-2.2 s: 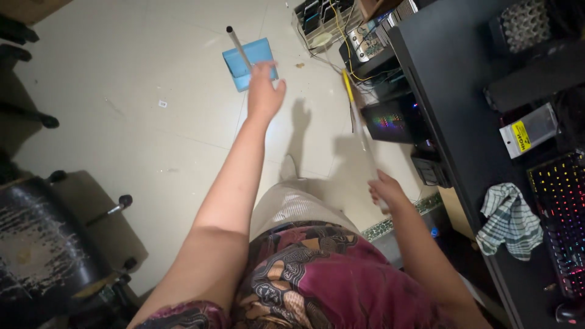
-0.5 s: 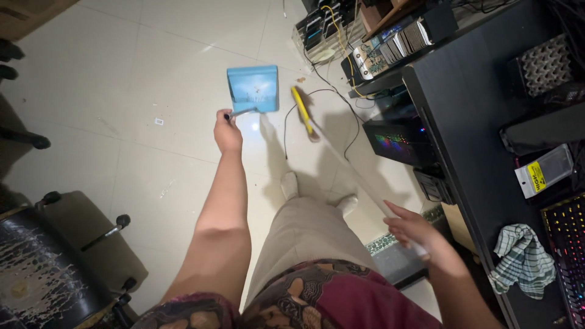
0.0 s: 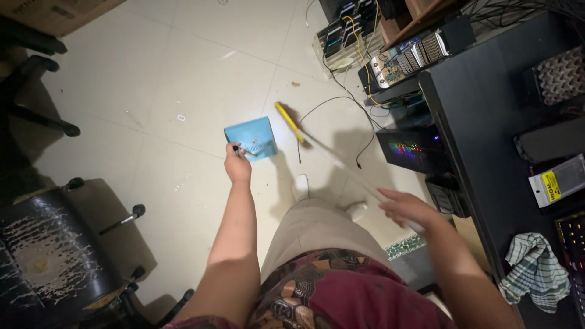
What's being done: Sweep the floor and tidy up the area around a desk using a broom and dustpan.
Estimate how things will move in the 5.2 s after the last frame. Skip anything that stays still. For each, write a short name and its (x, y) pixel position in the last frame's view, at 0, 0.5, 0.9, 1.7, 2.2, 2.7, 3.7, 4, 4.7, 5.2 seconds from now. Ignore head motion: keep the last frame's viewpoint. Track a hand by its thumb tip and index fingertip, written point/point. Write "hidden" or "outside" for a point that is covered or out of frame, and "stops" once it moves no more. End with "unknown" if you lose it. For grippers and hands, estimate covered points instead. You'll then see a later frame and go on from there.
broom with yellow head and white handle: (333, 159) (313, 143) (316, 136) (359, 150) (362, 147) (374, 146) (344, 168) (348, 165) (346, 196) (357, 174)
blue long-handled dustpan: (251, 140) (250, 152) (250, 155) (248, 150) stops
left hand: (242, 150)/(239, 145) (232, 178)/(229, 173) (230, 194)/(230, 189) (284, 166)/(282, 159) (299, 170)/(296, 164) (303, 171)/(300, 164) (285, 166)/(282, 159) (272, 171)/(269, 165) (244, 190)/(230, 186) (286, 183)/(281, 165)
right hand: (382, 207)/(377, 190) (354, 186)/(355, 169) (341, 182)/(342, 165) (407, 217)/(407, 192) (419, 217)/(415, 195) (425, 216)/(421, 193) (393, 231)/(392, 209) (367, 213)/(370, 192) (396, 251)/(392, 233) (376, 214)/(378, 203)

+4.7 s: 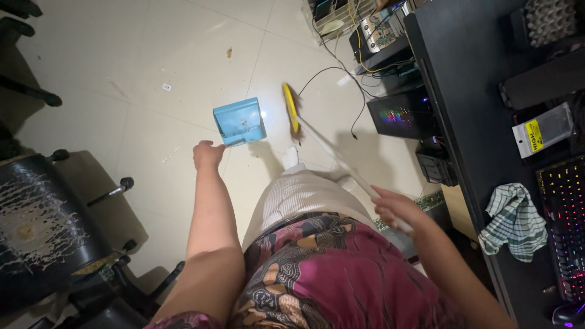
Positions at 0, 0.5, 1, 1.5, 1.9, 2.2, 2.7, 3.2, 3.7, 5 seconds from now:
broom with yellow head and white handle: (327, 148) (339, 127) (297, 94) (281, 70) (269, 67) (279, 78) (277, 65) (294, 40) (329, 77) (390, 101)
thin black cable: (333, 67) (333, 67) (333, 67) (333, 67) (333, 67) (334, 64) (348, 58) (353, 59) (353, 64) (412, 93)
left hand: (225, 145)/(211, 142) (267, 137)/(261, 116) (323, 115)/(323, 107) (324, 114)/(324, 113) (324, 109)/(326, 108) (321, 106)/(326, 106) (325, 101)/(329, 100) (343, 73)/(338, 41) (366, 73)/(365, 19) (454, 57)/(430, 77)
right hand: (374, 199)/(373, 185) (357, 165)/(360, 157) (334, 144)/(321, 136) (350, 106)/(347, 103) (350, 81)/(351, 78) (352, 73)/(354, 68) (355, 74)/(357, 74) (370, 57)/(372, 56) (377, 88)/(382, 80) (425, 122)/(412, 124)

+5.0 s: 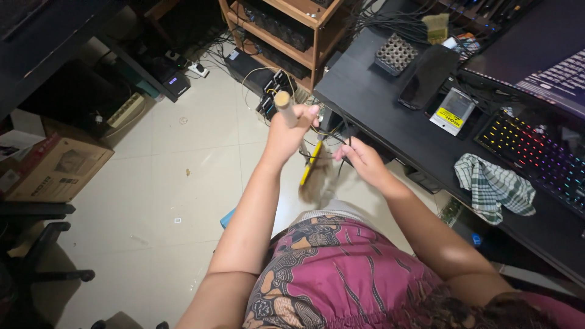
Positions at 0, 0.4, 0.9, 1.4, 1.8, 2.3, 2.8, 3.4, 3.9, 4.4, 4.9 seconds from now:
broom with yellow head and white handle: (303, 146) (288, 141) (296, 92) (320, 60) (329, 57) (303, 104) (292, 140) (259, 175) (246, 167) (211, 102) (184, 81)
blue long-handled dustpan: (227, 220) (227, 220) (227, 220) (227, 220) (227, 220) (227, 220) (227, 220) (242, 220) (244, 220) (230, 208) (202, 173)
thin black cable: (331, 136) (345, 104) (357, 97) (363, 76) (368, 82) (368, 93) (368, 93) (368, 93) (368, 93) (368, 93) hidden
left hand: (317, 109)/(316, 124) (294, 99)/(297, 105) (311, 86)/(309, 93) (330, 63)/(324, 66) (341, 60)/(332, 49) (335, 71)/(328, 53) (327, 154)/(310, 115) (228, 241)/(213, 248) (229, 244)/(226, 240) (186, 213)/(189, 216) (161, 171)/(160, 171)
right hand: (345, 148)/(340, 153) (385, 134)/(392, 128) (426, 125)/(423, 116) (416, 122)/(408, 105) (417, 125)/(407, 111) (401, 115)/(400, 112) (337, 140)/(338, 145) (293, 180)/(293, 180) (273, 179)/(275, 169) (242, 116)/(241, 115) (223, 61)/(220, 65)

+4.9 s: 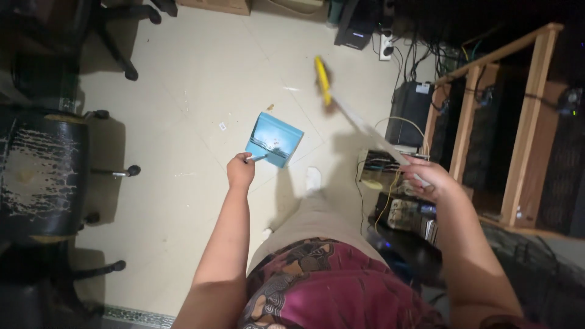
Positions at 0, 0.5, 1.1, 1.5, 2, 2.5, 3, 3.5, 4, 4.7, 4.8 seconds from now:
broom with yellow head and white handle: (358, 122) (324, 95) (299, 58) (294, 42) (242, 27) (147, 49) (137, 68) (169, 24) (224, 66) (197, 101) (186, 95)
blue long-handled dustpan: (274, 141) (275, 119) (247, 124) (237, 119) (215, 128) (151, 110) (124, 125) (128, 142) (158, 151) (195, 211) (194, 221)
left hand: (250, 161)/(249, 156) (243, 151)/(241, 146) (228, 152)/(226, 149) (217, 154)/(215, 152) (188, 163)/(188, 161) (123, 140)/(125, 138) (105, 153)/(106, 152) (109, 172)/(109, 171) (142, 199)/(141, 197) (192, 268)/(192, 266) (197, 279)/(196, 277)
right hand: (404, 169)/(398, 156) (365, 132)/(362, 122) (354, 75)/(348, 69) (321, 82)/(317, 71) (281, 58)/(280, 42) (193, 53)/(194, 42) (187, 81)/(181, 72) (210, 49)/(215, 35) (277, 75)/(273, 68) (244, 99)/(239, 93) (221, 101)/(219, 94)

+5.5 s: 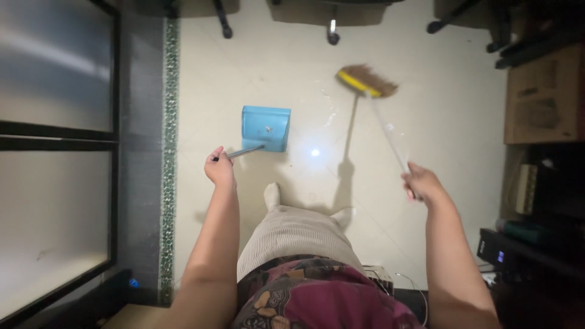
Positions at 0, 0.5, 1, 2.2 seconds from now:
broom with yellow head and white handle: (380, 121) (308, 142) (272, 79) (262, 200)
blue long-handled dustpan: (265, 129) (210, 118) (176, 130) (145, 168)
left hand: (223, 151)/(222, 148) (181, 149)/(182, 145) (149, 173)/(149, 168) (134, 231)/(128, 224)
right hand: (403, 177)/(409, 163) (345, 192)/(347, 180) (296, 110)/(300, 107) (322, 205)/(314, 199)

